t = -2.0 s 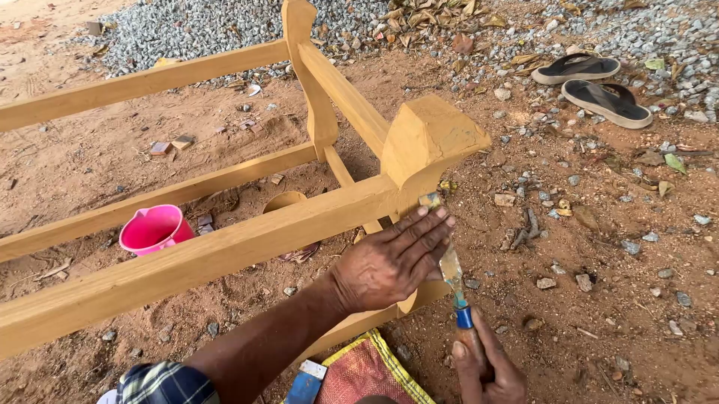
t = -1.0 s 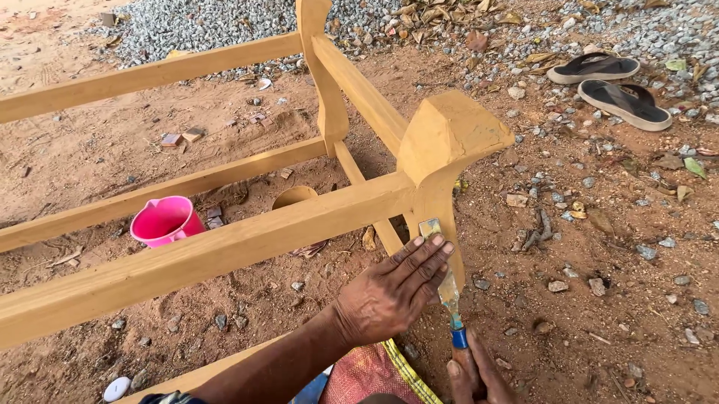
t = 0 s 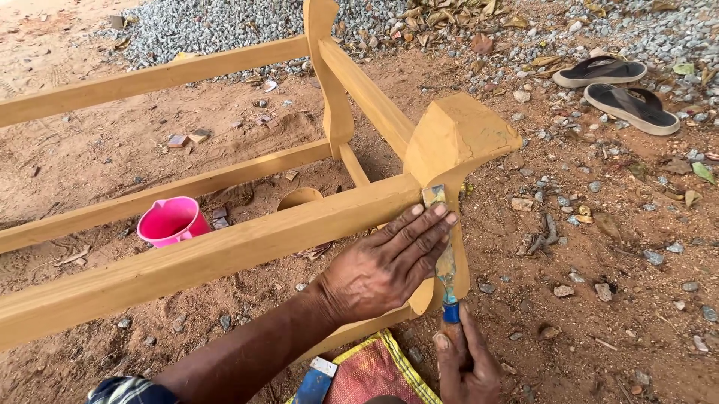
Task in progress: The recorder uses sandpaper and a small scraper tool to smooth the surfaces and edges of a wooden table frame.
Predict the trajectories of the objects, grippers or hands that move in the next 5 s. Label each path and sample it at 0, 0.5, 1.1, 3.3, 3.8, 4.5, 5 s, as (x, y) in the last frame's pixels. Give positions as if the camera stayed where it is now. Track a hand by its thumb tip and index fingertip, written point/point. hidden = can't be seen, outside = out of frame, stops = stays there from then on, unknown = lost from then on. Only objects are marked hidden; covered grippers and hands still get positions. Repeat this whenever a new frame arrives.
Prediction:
scraper with wooden handle and blue collar: (449, 294) (442, 298) (436, 293) (474, 397) (456, 295) (597, 222) (594, 194)
left hand: (422, 270)/(440, 235) (420, 276)/(437, 242) (420, 273)/(443, 233) (405, 287)/(404, 291) (453, 221)/(446, 234) (499, 205)/(410, 94) (498, 189)/(414, 97)
right hand: (445, 343)/(463, 311) (436, 343)/(456, 313) (429, 332)/(450, 302) outside/(501, 383) (447, 310)/(464, 259) (525, 205)/(512, 169) (535, 201)/(514, 167)

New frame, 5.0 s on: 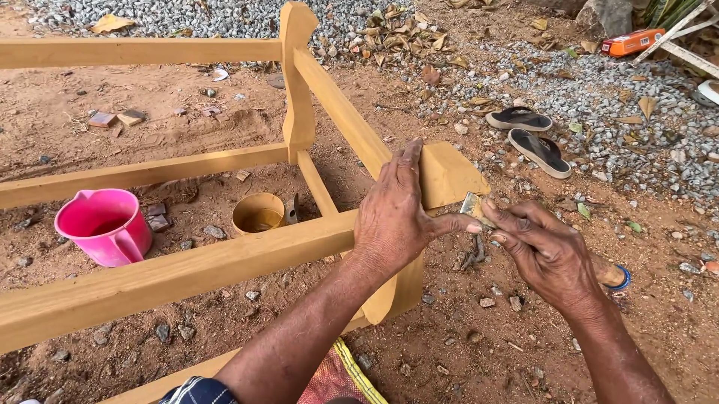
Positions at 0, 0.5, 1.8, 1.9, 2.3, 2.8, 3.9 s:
scraper with wooden handle and blue collar: (544, 241) (541, 247) (544, 255) (543, 253) (538, 264) (545, 257) (529, 246)
right hand: (497, 241)/(485, 212) (492, 243)/(483, 213) (494, 246)/(482, 215) (492, 247)/(482, 219) (487, 247)/(479, 217) (499, 249)/(488, 221) (477, 233)/(468, 207)

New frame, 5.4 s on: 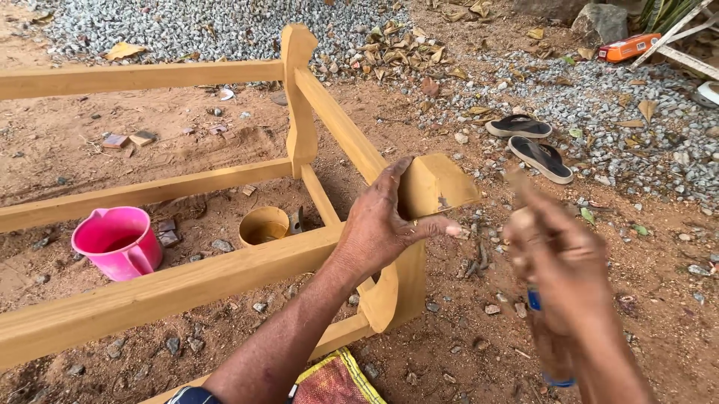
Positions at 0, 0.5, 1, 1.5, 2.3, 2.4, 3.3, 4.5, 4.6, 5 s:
scraper with wooden handle and blue collar: (532, 286) (471, 352) (487, 324) (460, 308) (462, 289) (463, 279) (465, 289) (506, 304) (489, 312) (432, 324)
left hand: (455, 236)/(403, 156) (427, 169)/(404, 180) (411, 184)/(400, 158) (426, 277)/(451, 244) (432, 255)/(455, 231) (431, 244)/(452, 221) (429, 249)/(453, 225) (459, 217)/(466, 160) (461, 212)/(470, 163) (451, 185)/(453, 173)
right hand: (509, 235)/(504, 205) (487, 322)/(476, 310) (489, 317)/(506, 271) (447, 319)/(456, 259) (451, 303)/(458, 251) (450, 299)/(458, 240) (458, 306)/(461, 252) (527, 283)/(512, 262) (511, 286)/(490, 279) (440, 303)/(421, 286)

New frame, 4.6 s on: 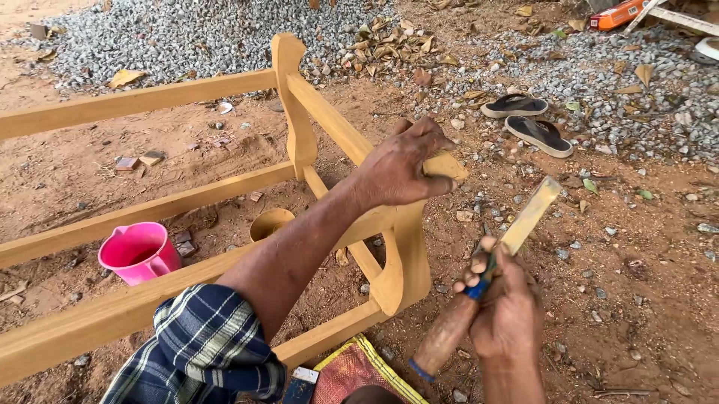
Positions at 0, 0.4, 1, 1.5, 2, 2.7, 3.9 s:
scraper with wooden handle and blue collar: (486, 275) (431, 289) (396, 274) (399, 271) (396, 270) (407, 277) (499, 266)
left hand: (450, 182)/(454, 136) (435, 157)/(436, 146) (407, 235)/(437, 209) (411, 231)/(441, 206) (416, 227)/(444, 201) (417, 237)/(443, 210) (477, 229)/(484, 206)
right hand: (504, 248)/(485, 245) (436, 269)/(417, 255) (410, 252)/(396, 259) (415, 252)/(406, 260) (413, 248)/(404, 261) (420, 257)/(413, 266) (503, 325)/(517, 290)

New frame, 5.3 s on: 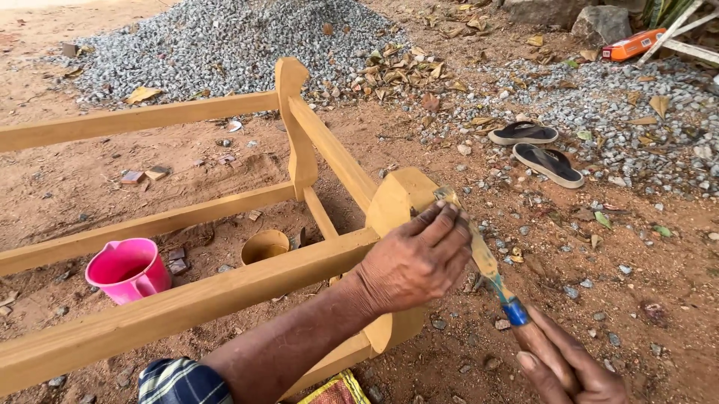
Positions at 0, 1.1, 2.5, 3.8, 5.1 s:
scraper with wooden handle and blue collar: (503, 294) (528, 243) (437, 110) (427, 113) (222, 317)
left hand: (453, 253)/(461, 236) (461, 219)/(444, 205) (438, 198)/(437, 185) (380, 321)/(369, 275) (146, 382)/(176, 323)
right hand: (527, 356)/(537, 316) (613, 292)/(603, 256) (444, 163)/(467, 124) (443, 152)/(452, 133) (261, 338)/(290, 281)

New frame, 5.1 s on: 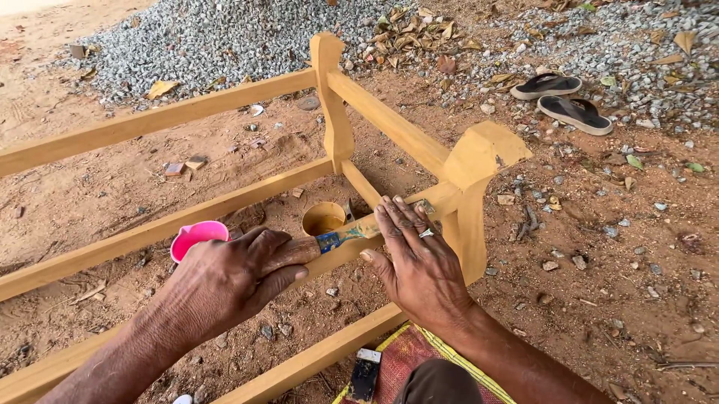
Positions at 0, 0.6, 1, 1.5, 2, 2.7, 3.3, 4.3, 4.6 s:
scraper with wooden handle and blue collar: (340, 237) (343, 235) (363, 214) (370, 206) (377, 203) (358, 210) (361, 206) (365, 199) (364, 198)
left hand: (301, 284)/(307, 244) (304, 274)/(285, 251) (327, 247)/(313, 221) (337, 234)/(311, 223) (338, 232)/(316, 219) (326, 241)/(328, 221) (328, 234)/(307, 217) (333, 230)/(309, 218) (332, 223)/(304, 212)
right hand: (370, 253)/(385, 207) (369, 249)/(384, 206) (389, 226)/(403, 189) (394, 218)/(409, 183) (393, 215)/(409, 179) (374, 228)/(398, 185) (374, 224)/(395, 182) (382, 211)/(399, 178) (380, 215)/(401, 178)

